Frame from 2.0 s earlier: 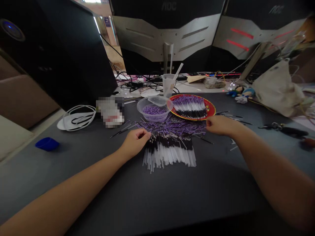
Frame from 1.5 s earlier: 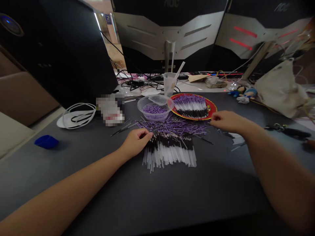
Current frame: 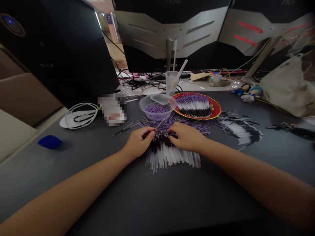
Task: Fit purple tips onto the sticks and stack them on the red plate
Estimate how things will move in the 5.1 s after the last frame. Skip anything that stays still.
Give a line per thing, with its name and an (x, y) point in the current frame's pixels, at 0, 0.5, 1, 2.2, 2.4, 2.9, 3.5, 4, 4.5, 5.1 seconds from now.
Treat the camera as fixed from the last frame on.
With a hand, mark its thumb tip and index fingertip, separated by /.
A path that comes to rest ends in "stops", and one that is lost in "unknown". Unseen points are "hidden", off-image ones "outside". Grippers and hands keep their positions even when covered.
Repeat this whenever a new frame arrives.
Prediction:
clear stick with black end: (158, 126) (159, 126) (160, 127) (159, 139) (160, 139) (165, 140) (164, 143) (164, 144) (158, 133) (156, 129)
left hand: (154, 132)/(157, 131) (155, 133)/(157, 131) (156, 134)/(158, 131) (159, 142)/(164, 138) (159, 143)/(163, 138) (160, 146)/(162, 142) (159, 148)/(160, 148) (159, 149)/(159, 150) (157, 137)/(159, 134) (155, 133)/(157, 130)
right hand: (170, 137)/(169, 134) (169, 133)/(170, 135) (176, 129)/(174, 125) (180, 125)/(178, 126) (179, 126)/(177, 127) (174, 140)/(168, 139) (173, 145)/(165, 144) (171, 146)/(164, 145) (181, 134)/(181, 134) (183, 137)/(185, 137)

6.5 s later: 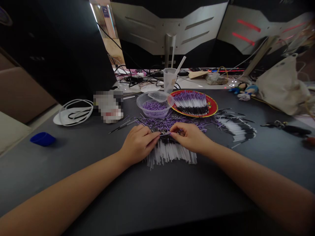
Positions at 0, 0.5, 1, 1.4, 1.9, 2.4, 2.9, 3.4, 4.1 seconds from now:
clear stick with black end: (163, 135) (167, 135) (170, 127) (170, 130) (166, 136) (160, 131) (169, 144) (179, 124) (191, 103)
small purple tip: (169, 134) hidden hidden hidden hidden hidden (155, 131) (175, 112) (192, 97)
left hand: (158, 139)/(160, 134) (156, 149)/(169, 141) (155, 146)/(166, 139) (156, 145)/(166, 137) (158, 142)/(162, 137) (151, 131)/(153, 129) (154, 131)/(155, 127) (155, 133)/(155, 130) (154, 136)/(145, 140)
right hand: (171, 135)/(171, 136) (173, 130)/(173, 128) (180, 118)/(180, 118) (176, 122)/(175, 122) (174, 130)/(172, 128) (176, 133)/(172, 133) (171, 145)/(168, 144) (174, 120)/(176, 122) (193, 96)/(193, 97)

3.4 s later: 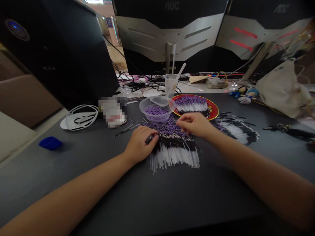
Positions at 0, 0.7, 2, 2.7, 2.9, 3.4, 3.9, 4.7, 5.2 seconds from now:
clear stick with black end: (181, 128) (192, 107) hidden hidden hidden hidden hidden hidden hidden
clear stick with black end: hidden hidden hidden (148, 136) (152, 139) (156, 128) (165, 135) (165, 138) (165, 139)
small purple tip: (177, 117) (193, 101) hidden hidden hidden hidden hidden hidden hidden
small purple tip: hidden hidden hidden hidden hidden (178, 131) (174, 131) (175, 132) (170, 137)
left hand: (157, 137)/(158, 134) (157, 140)/(148, 143) (155, 141)/(148, 147) (149, 127)/(151, 132) (147, 125)/(149, 129) (151, 129)/(151, 129) (160, 142)/(161, 139) (160, 143)/(162, 141) (161, 143)/(163, 146)
right hand: (176, 124)/(179, 126) (194, 101)/(194, 101) (181, 133)/(180, 133) (182, 129)/(182, 131) (180, 131)/(179, 131) (178, 132)/(174, 122) (181, 125)/(185, 125) (181, 126)/(182, 126) (174, 134)/(175, 133)

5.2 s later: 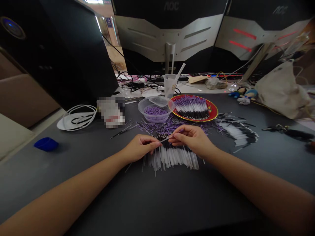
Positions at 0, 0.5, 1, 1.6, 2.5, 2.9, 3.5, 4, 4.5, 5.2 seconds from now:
clear stick with black end: (163, 140) (162, 140) (158, 129) (146, 143) (160, 143) (161, 143) (164, 145) stops
small purple tip: (169, 138) (169, 137) (168, 118) (132, 158) hidden hidden hidden hidden hidden (153, 134)
left hand: (160, 144)/(162, 147) (159, 141)/(161, 145) (156, 135)/(156, 134) (151, 134)/(155, 134) (160, 148)/(163, 143) (160, 148)/(163, 143) (160, 150)/(162, 147) (161, 148)/(160, 147) (161, 148)/(162, 145) (154, 132)/(150, 130)
right hand: (173, 135)/(174, 134) (171, 135)/(171, 136) (176, 145)/(176, 145) (175, 137)/(171, 132) (172, 136)/(174, 134) (171, 139)/(173, 137) (169, 144)/(168, 143) (171, 145)/(171, 144) (167, 147)/(168, 147) (171, 148)/(172, 152)

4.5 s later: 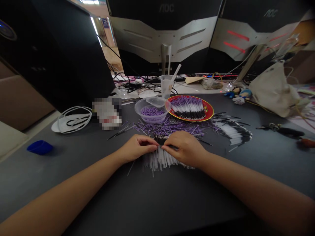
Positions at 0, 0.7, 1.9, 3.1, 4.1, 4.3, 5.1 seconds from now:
clear stick with black end: (160, 146) (161, 144) (184, 107) hidden hidden hidden hidden
clear stick with black end: hidden hidden hidden hidden hidden (141, 147) (151, 144)
small purple tip: hidden (150, 136) (184, 102) hidden hidden hidden hidden
left hand: (158, 149)/(159, 146) (150, 133)/(146, 131) (150, 135)/(152, 134) (142, 150)/(136, 155) (138, 152)/(134, 154) (139, 149)/(135, 152) (152, 141)/(155, 140)
right hand: (163, 148)/(165, 148) (168, 149)/(168, 152) (185, 104)/(185, 103) (191, 138)/(187, 139) (188, 135)/(184, 135) (188, 134)/(185, 134) (189, 127)/(184, 125)

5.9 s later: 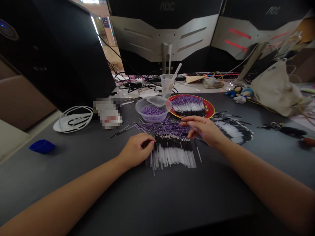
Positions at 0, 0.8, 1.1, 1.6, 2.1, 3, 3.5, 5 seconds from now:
clear stick with black end: (152, 144) (158, 162) (152, 148) (149, 145) (152, 138) (163, 146) (163, 147) (162, 150)
small purple tip: (183, 123) (151, 173) (147, 161) (144, 158) hidden hidden hidden hidden
left hand: (153, 142)/(156, 143) (164, 155)/(163, 156) (157, 142)/(156, 145) (156, 138)/(154, 142) (158, 143)/(157, 146) (162, 149)/(163, 143) (161, 143)/(159, 146) (165, 149)/(163, 151)
right hand: (187, 123)/(182, 121) (172, 149)/(167, 147) (186, 129)/(181, 125) (194, 129)/(192, 129) (191, 128)/(185, 127) (168, 150)/(165, 149) (169, 148)/(167, 148) (173, 140)/(172, 137)

